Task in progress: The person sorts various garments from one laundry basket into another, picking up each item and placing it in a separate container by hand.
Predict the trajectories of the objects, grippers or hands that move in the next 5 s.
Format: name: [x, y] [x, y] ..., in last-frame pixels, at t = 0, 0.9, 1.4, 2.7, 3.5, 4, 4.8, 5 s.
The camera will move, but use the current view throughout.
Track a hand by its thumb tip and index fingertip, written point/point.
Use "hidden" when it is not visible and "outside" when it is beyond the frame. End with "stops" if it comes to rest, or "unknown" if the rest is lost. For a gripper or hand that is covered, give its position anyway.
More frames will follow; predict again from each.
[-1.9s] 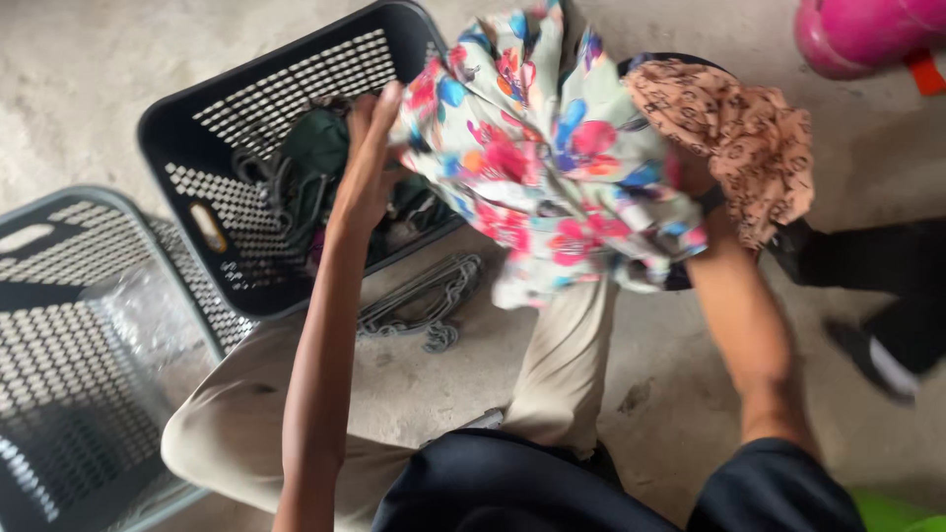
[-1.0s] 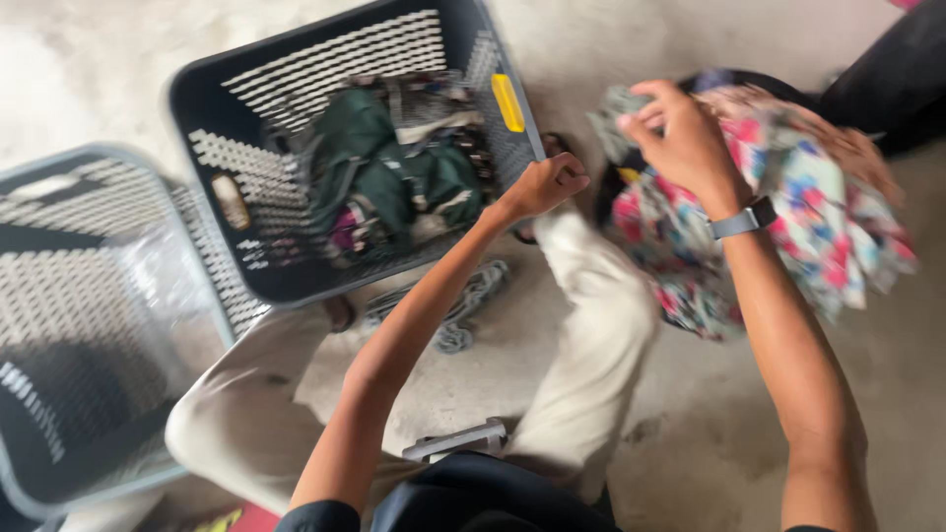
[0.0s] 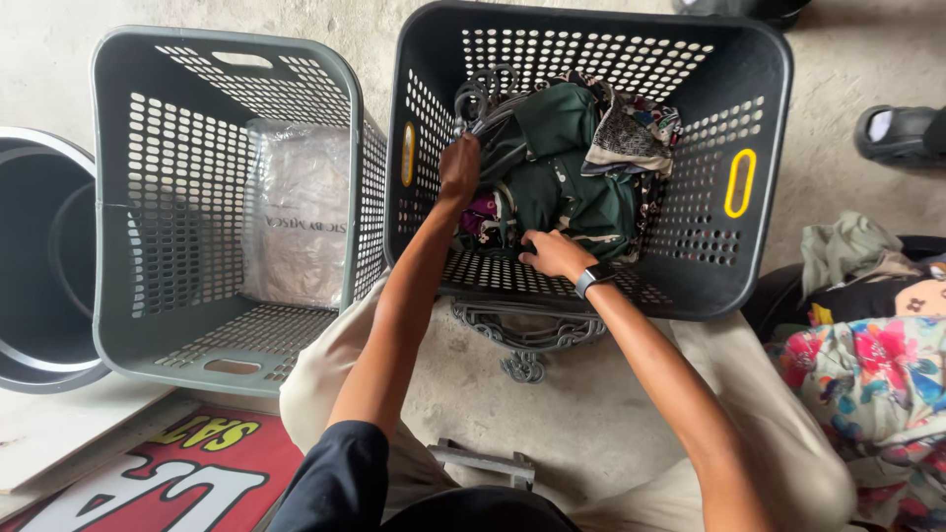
dark green garment: [554, 163] [585, 333] [572, 278] [544, 211] [540, 231] [574, 239] [586, 123] [610, 195]
grey clothes hanger: [495, 118] [616, 193] [601, 212] [535, 385] [529, 316] hidden hidden hidden
left hand: [471, 144]/[469, 145] [547, 173]/[503, 133] [486, 106]/[485, 104] [541, 166]/[522, 165] [585, 212]/[562, 208] [639, 247]/[611, 233] outside [472, 48]/[474, 72]
right hand: [522, 258]/[527, 242] [639, 230]/[632, 208] [636, 252]/[630, 237] [564, 391]/[551, 384] [530, 337]/[523, 323] [701, 287]/[670, 307] [676, 196]/[617, 196] [930, 222]/[760, 200]

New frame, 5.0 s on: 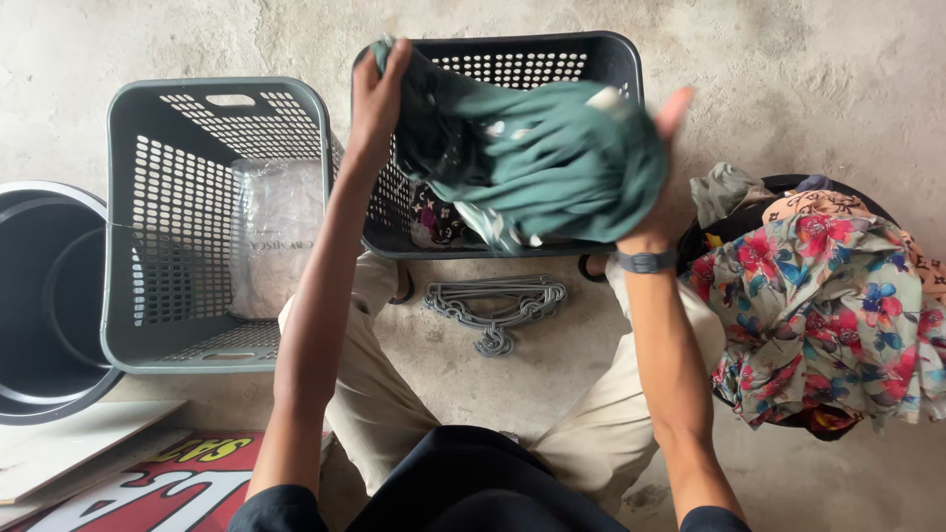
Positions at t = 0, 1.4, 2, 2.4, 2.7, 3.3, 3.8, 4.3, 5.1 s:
dark green garment: [525, 155] [556, 140] [702, 244] [789, 286] [763, 293] [817, 306] stops
black monogram print garment: [439, 214] [439, 214] [439, 214] [439, 214] [439, 214] [439, 214] [439, 214] [468, 135] [478, 228]
grey clothes hanger: hidden hidden hidden hidden hidden hidden [456, 171] [459, 181] [527, 185]
left hand: [400, 41]/[406, 63] [494, 174]/[489, 141] [690, 205]/[694, 152] unknown
right hand: [688, 97]/[589, 102] [708, 10]/[679, 2] [902, 324]/[897, 302] outside [878, 379]/[892, 394] [582, 238]/[584, 211] [489, 270]/[489, 252] [488, 277]/[494, 256] [513, 195]/[530, 174]

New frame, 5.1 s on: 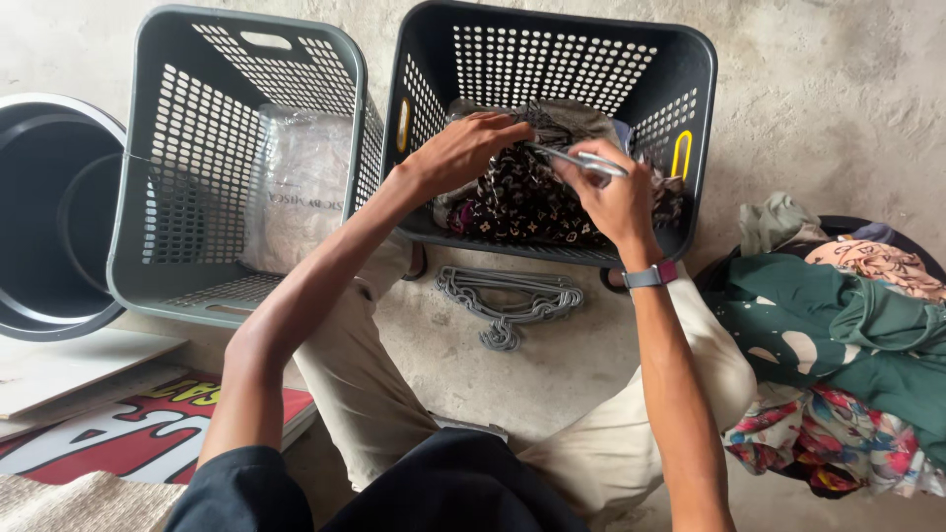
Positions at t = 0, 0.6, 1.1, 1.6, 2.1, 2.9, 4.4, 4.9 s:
black monogram print garment: [540, 192] [514, 199] [508, 181] [550, 217] [554, 210] [514, 175] [620, 160] [572, 140]
grey clothes hanger: [569, 157] [556, 153] [544, 153] [610, 119] [693, 131] [542, 288] hidden hidden
left hand: [493, 132]/[526, 129] [532, 147]/[505, 121] [470, 82]/[470, 79] [536, 221]/[550, 185] [569, 235]/[565, 233] [516, 97]/[523, 98] [652, 24]/[687, 28] unknown
right hand: [553, 166]/[575, 146] [572, 161]/[563, 178] [556, 175]/[559, 180] [648, 138]/[620, 143] [719, 152]/[681, 175] [542, 315]/[517, 287] [694, 137]/[675, 149] [655, 183]/[645, 179]

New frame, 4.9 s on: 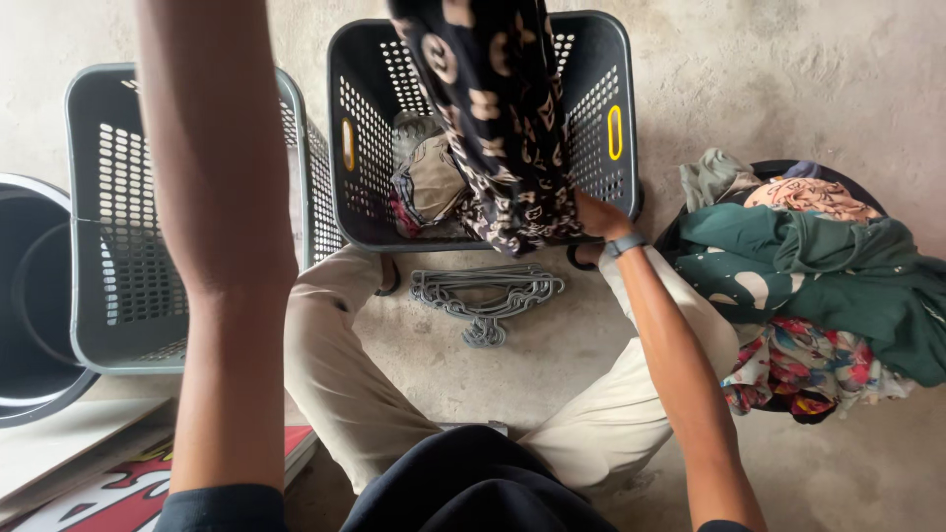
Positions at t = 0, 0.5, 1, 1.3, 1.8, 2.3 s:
black monogram print garment: [503, 126] [667, 105] [742, 154] [822, 239] [888, 319] [817, 315]
right hand: [593, 156]/[586, 155] [755, 117]/[734, 69] [905, 48]/[878, 21] outside outside [837, 222]/[880, 210]

